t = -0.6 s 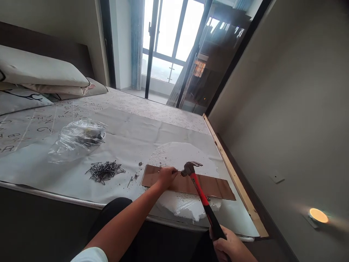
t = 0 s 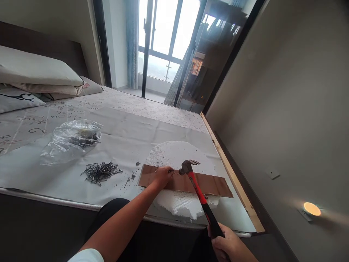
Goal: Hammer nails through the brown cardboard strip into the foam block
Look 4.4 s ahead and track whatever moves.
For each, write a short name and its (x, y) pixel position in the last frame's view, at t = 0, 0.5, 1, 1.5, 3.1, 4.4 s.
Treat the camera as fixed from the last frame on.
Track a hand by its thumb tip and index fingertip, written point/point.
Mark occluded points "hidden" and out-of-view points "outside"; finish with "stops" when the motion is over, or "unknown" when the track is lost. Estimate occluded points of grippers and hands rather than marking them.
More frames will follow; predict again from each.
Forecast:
claw hammer with red and black handle: (202, 198) (197, 194) (193, 194) (196, 190) (205, 198) (205, 199)
left hand: (173, 172)/(175, 172) (174, 172)/(175, 174) (173, 173)/(175, 175) (172, 174)/(174, 176) (136, 162)/(135, 160) (177, 172)/(178, 173)
right hand: (213, 242)/(210, 238) (206, 233)/(204, 229) (204, 232)/(203, 228) (204, 229)/(202, 224) (215, 241)/(213, 238) (218, 244)/(215, 239)

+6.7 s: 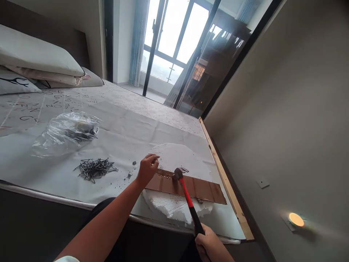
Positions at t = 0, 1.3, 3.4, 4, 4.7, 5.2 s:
claw hammer with red and black handle: (189, 202) (189, 166) (193, 169) stops
left hand: (157, 160)/(162, 158) (150, 165)/(152, 164) (148, 168)/(150, 169) (149, 167)/(156, 167) (151, 168)/(154, 169) (150, 167)/(153, 169)
right hand: (199, 240)/(197, 233) (197, 176)/(199, 174) (151, 173)/(151, 169) (154, 163)/(157, 163) (154, 177)/(155, 174) (152, 178)/(152, 175)

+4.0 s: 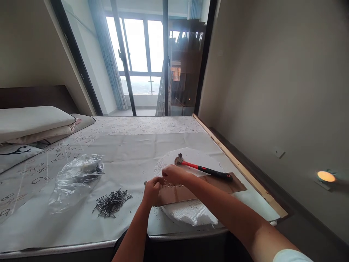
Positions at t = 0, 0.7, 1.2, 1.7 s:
right hand: (162, 179)/(164, 178) (168, 192)/(168, 188) (167, 193)/(166, 189) (163, 184)/(164, 180)

